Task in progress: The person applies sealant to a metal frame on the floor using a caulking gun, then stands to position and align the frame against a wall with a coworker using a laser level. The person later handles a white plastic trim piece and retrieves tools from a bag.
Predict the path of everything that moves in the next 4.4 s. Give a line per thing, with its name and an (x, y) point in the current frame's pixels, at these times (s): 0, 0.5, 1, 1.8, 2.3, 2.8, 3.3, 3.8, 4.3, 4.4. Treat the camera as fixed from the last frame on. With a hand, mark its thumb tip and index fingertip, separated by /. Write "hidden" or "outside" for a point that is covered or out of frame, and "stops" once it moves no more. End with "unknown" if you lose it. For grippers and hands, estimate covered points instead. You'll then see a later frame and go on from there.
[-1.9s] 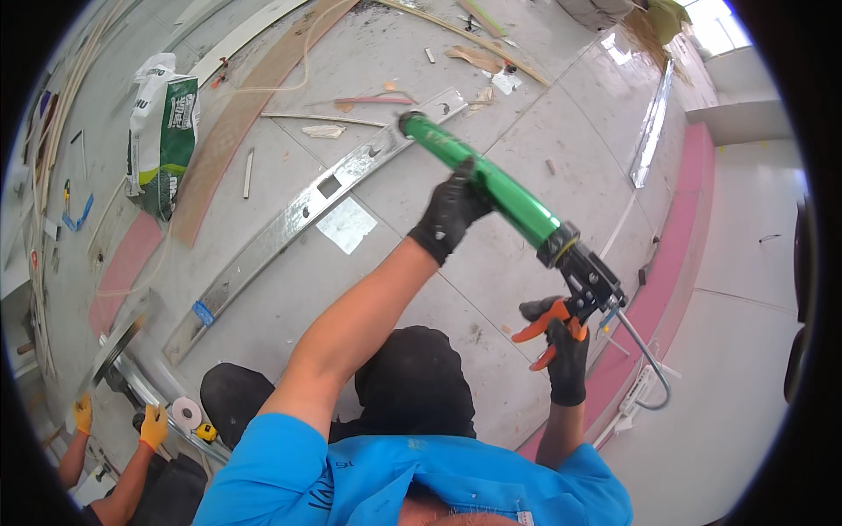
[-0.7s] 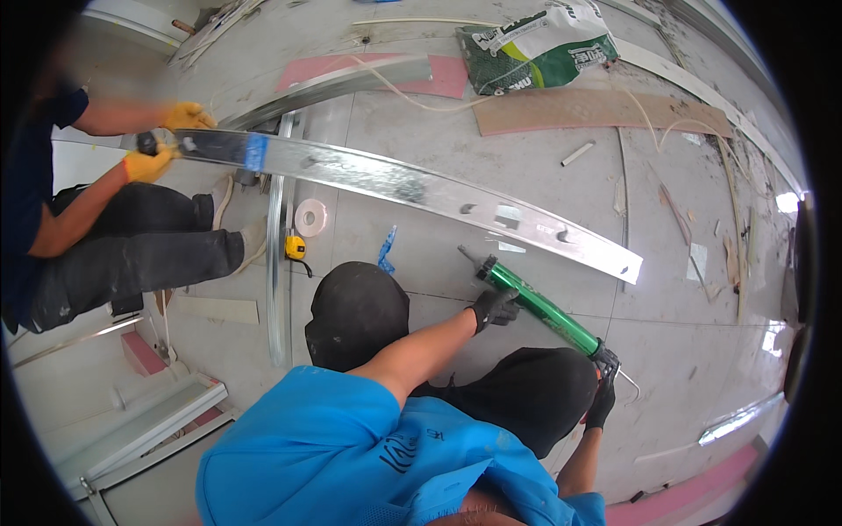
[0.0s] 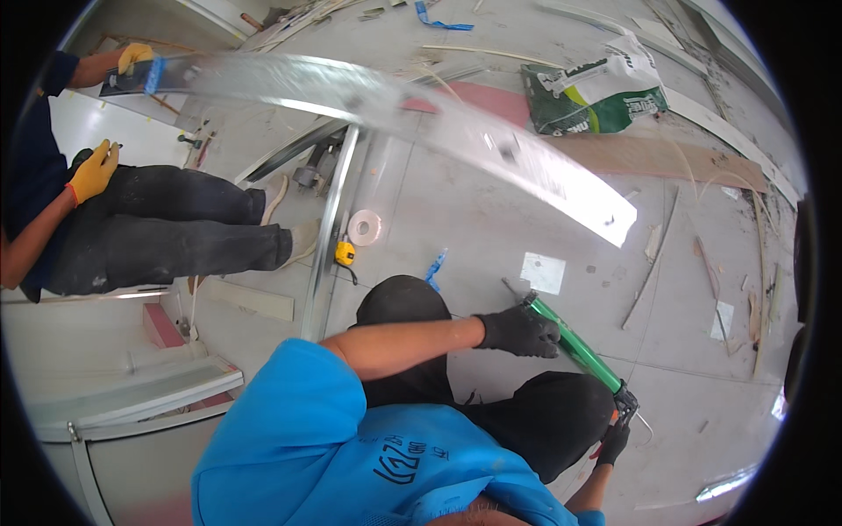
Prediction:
green caulking gun: (585, 358) (573, 336) (602, 370) (593, 370) (572, 349) stops
silver metal channel: (316, 134) (316, 134) (350, 109) (300, 140) (435, 144) (511, 187) (522, 242) (571, 273) (538, 248) (537, 253)
left hand: (552, 356)/(550, 339) (396, 193)/(398, 189) (366, 127)/(375, 129) (280, 127)/(286, 128) (415, 134)/(419, 133) (510, 189)/(515, 189) (483, 211)/(486, 221) (464, 215)/(464, 219) (463, 223)/(466, 225) (464, 221)/(466, 226)
right hand: (620, 419)/(616, 423) (618, 398)/(615, 400) (640, 436)/(640, 437) (613, 443)/(626, 438) (626, 295)/(657, 267) (601, 303)/(620, 256) (598, 316)/(616, 279) (607, 304)/(616, 282) (604, 320)/(620, 294) (604, 324)/(617, 301)

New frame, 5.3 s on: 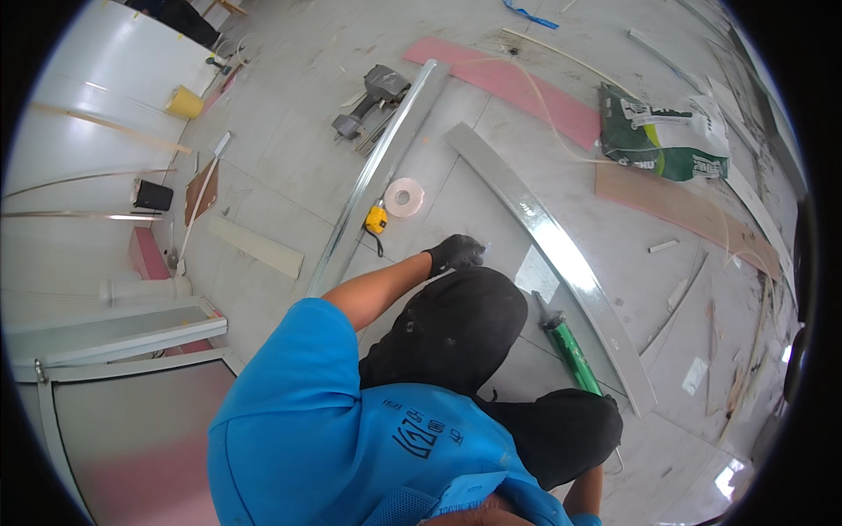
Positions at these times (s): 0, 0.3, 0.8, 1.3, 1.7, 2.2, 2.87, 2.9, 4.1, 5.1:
green caulking gun: (579, 368) (579, 368) (640, 345) (624, 233) (560, 149) (550, 162) (509, 151) (510, 151) (652, 299) (663, 434)
left hand: (481, 251)/(479, 256) (444, 283)/(440, 284) (347, 298)/(336, 286) (346, 270)/(339, 260) (497, 111)/(532, 114) (515, 123)/(547, 136) (520, 143)/(539, 158) (520, 143)/(538, 157) (610, 248)/(621, 270) (642, 366)/(637, 380)
right hand: (592, 411)/(606, 397) (597, 418)/(611, 403) (663, 393)/(677, 372) (669, 303)/(680, 272) (643, 202)/(635, 154) (654, 373)/(670, 346) (571, 309)/(584, 270) (572, 308)/(584, 271) (668, 450)/(669, 419) (618, 523)/(618, 508)

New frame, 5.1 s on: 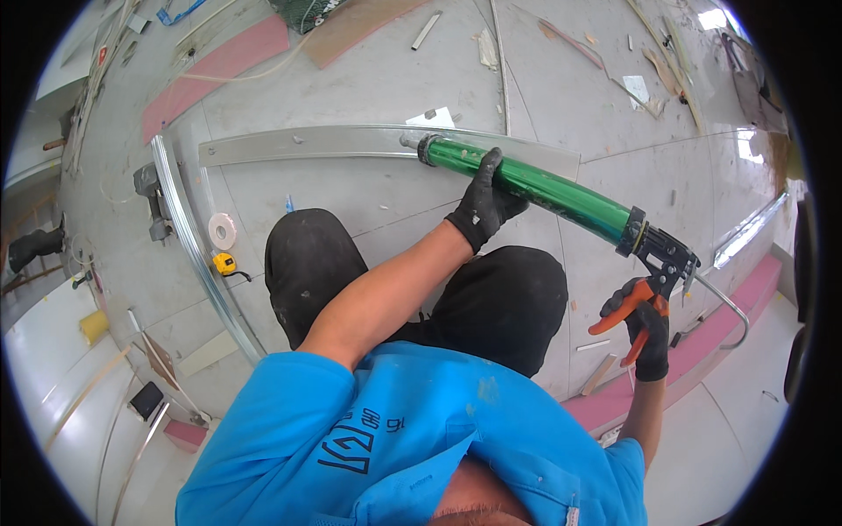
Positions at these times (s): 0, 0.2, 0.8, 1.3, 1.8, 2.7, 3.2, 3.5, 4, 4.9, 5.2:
green caulking gun: (563, 199) (584, 211) (633, 259) (641, 277) (639, 281) (603, 220) (597, 199) (601, 223) (605, 219) (589, 234) (589, 234)
silver metal channel: (388, 142) (388, 142) (388, 142) (388, 142) (388, 142) (388, 142) (388, 142) (405, 147) (389, 139) (256, 206) (172, 267)
left hand: (496, 147)/(517, 158) (513, 154)/(535, 169) (591, 199)/(606, 232) (595, 202)/(609, 232) (591, 198)/(604, 224) (586, 139)/(582, 147) (587, 205)/(571, 163) (417, 177)/(430, 116) (433, 156)/(446, 118) (267, 212)/(253, 140) (134, 306)/(94, 263)
right hand: (640, 310)/(628, 290) (648, 330)/(641, 304) (666, 384)/(658, 368) (655, 403)/(657, 383) (647, 405)/(650, 389) (598, 335)/(590, 333) (567, 240)/(596, 224) (579, 232)/(590, 233) (584, 236)/(601, 236) (473, 337)/(480, 330) (431, 385)/(450, 375)

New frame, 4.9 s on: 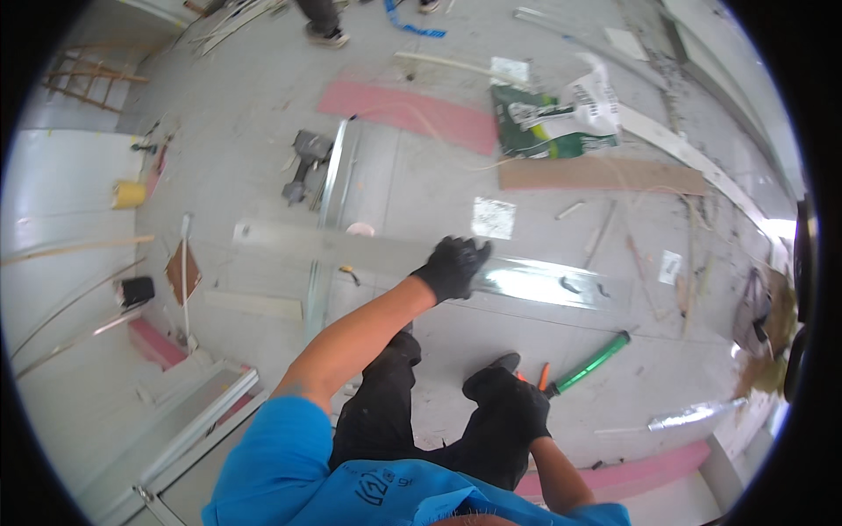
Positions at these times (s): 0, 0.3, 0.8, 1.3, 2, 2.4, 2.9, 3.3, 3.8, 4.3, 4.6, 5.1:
silver metal channel: (441, 263) (372, 300) (137, 262) outside hidden hidden (76, 42) (71, 58) (66, 73) (63, 91) (63, 100) (66, 116)
left hand: (466, 284)/(487, 244) (382, 299)/(380, 258) (273, 288)/(245, 217) outside (170, 255)/(178, 258) (143, 193)/(145, 193) (136, 175)/(141, 179) (110, 123)/(111, 124) (100, 104)/(102, 108) (93, 104)/(94, 107) (94, 110)/(96, 114) (97, 118)/(100, 121)
right hand: (512, 395)/(514, 393) (497, 409)/(505, 408) (365, 343)/(380, 298) unknown

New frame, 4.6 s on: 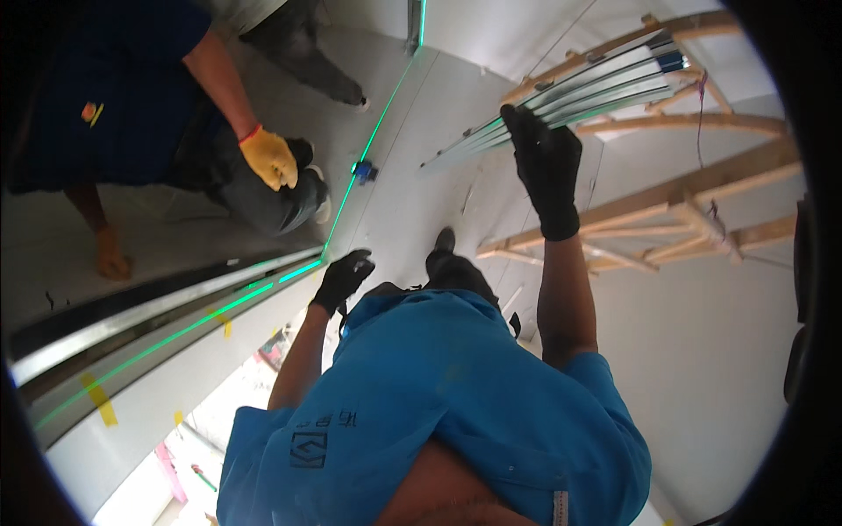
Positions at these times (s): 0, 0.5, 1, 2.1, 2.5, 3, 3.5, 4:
silver metal channel: (559, 103) (521, 7) outside outside outside outside hidden hidden
left hand: (370, 266)/(368, 252) (380, 215)/(376, 213) (374, 211)/(368, 212) outside outside outside unknown
right hand: (504, 115)/(513, 118) (518, 9)/outside outside outside outside outside outside unknown

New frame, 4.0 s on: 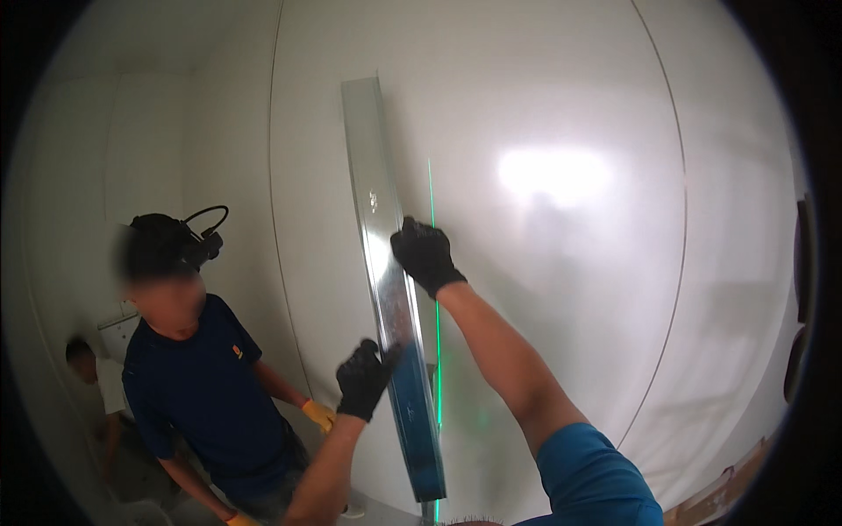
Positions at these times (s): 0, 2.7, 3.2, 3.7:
silver metal channel: (392, 289) hidden (358, 252) hidden
right hand: (400, 236)/(404, 239) (508, 415)/(510, 408) (485, 414)/(488, 405) (474, 407)/(474, 397)

